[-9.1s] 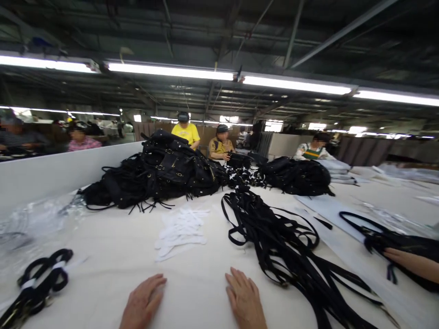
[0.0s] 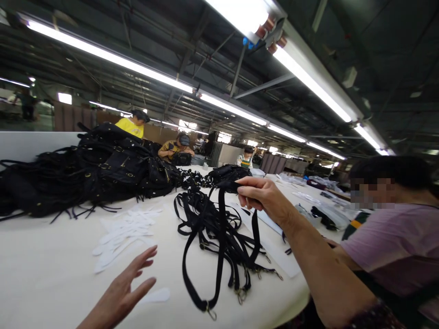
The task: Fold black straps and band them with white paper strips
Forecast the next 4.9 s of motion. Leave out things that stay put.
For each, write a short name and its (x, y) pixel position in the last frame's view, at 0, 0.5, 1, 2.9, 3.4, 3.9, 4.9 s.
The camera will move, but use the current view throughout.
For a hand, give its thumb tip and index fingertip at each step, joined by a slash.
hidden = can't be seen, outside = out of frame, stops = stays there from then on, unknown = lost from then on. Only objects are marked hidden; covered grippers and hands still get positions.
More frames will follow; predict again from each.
black strap with metal clasps: (222, 228) (193, 246) outside outside outside outside outside
left hand: (151, 274)/(153, 247) outside outside outside outside outside outside
right hand: (239, 189)/(232, 187) (234, 201)/(230, 201) (198, 285)/(196, 292) (195, 294)/(192, 285) (196, 293)/(192, 289) (195, 296)/(191, 293) (195, 296)/(190, 293)

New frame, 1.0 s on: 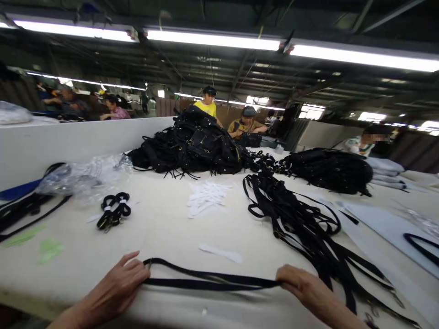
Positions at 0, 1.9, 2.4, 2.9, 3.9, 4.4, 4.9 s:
black strap with metal clasps: (213, 280) (205, 285) (204, 283) (203, 278) (202, 284) (212, 280) (205, 279)
left hand: (138, 280)/(153, 279) (134, 286)/(150, 276) (143, 266)/(136, 263) (134, 260)/(133, 263) (144, 283)/(147, 273) (145, 277)/(148, 272) (139, 277)/(145, 274)
right hand: (282, 283)/(279, 288) (273, 287)/(270, 276) (275, 288)/(271, 281) (275, 290)/(269, 284) (275, 290)/(269, 284) (275, 290)/(270, 289) (274, 289)/(270, 283)

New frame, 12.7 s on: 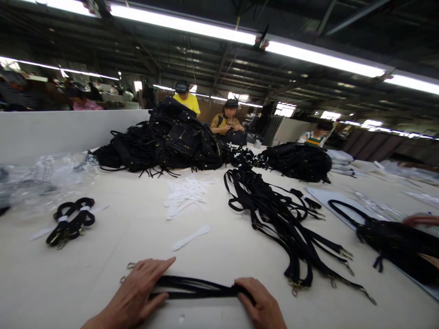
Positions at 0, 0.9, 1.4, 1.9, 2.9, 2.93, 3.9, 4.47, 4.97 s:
black strap with metal clasps: (199, 288) (203, 283) (197, 276) (182, 269) (161, 269) (162, 269) (165, 272) (175, 272) (167, 260)
left hand: (164, 292)/(173, 260) (191, 276)/(192, 279) (191, 273)/(190, 278) (161, 264)/(165, 265) (148, 298)/(160, 251) (147, 300)/(160, 252) (150, 280)/(152, 275) (163, 282)/(172, 273) (157, 272)/(161, 264)
right hand: (241, 293)/(235, 284) (244, 295)/(235, 294) (212, 290)/(200, 285) (195, 286)/(197, 288) (180, 269)/(179, 268) (181, 268)/(179, 268) (189, 269)/(181, 267) (190, 270)/(184, 268) (204, 251)/(201, 246)

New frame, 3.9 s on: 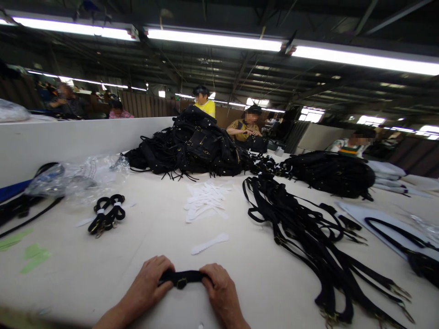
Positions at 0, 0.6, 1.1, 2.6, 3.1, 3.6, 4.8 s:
black strap with metal clasps: (185, 277) (194, 279) (188, 265) hidden hidden (185, 255) (198, 284)
white paper strip: (210, 243) (210, 243) (210, 243) hidden hidden (220, 256) (214, 313)
left hand: (171, 282)/(172, 277) (184, 287)/(192, 279) (178, 275)/(182, 268) unknown
right hand: (208, 278)/(200, 274) (209, 279)/(203, 276) (224, 262)/(220, 255) (225, 253)/(223, 251) unknown

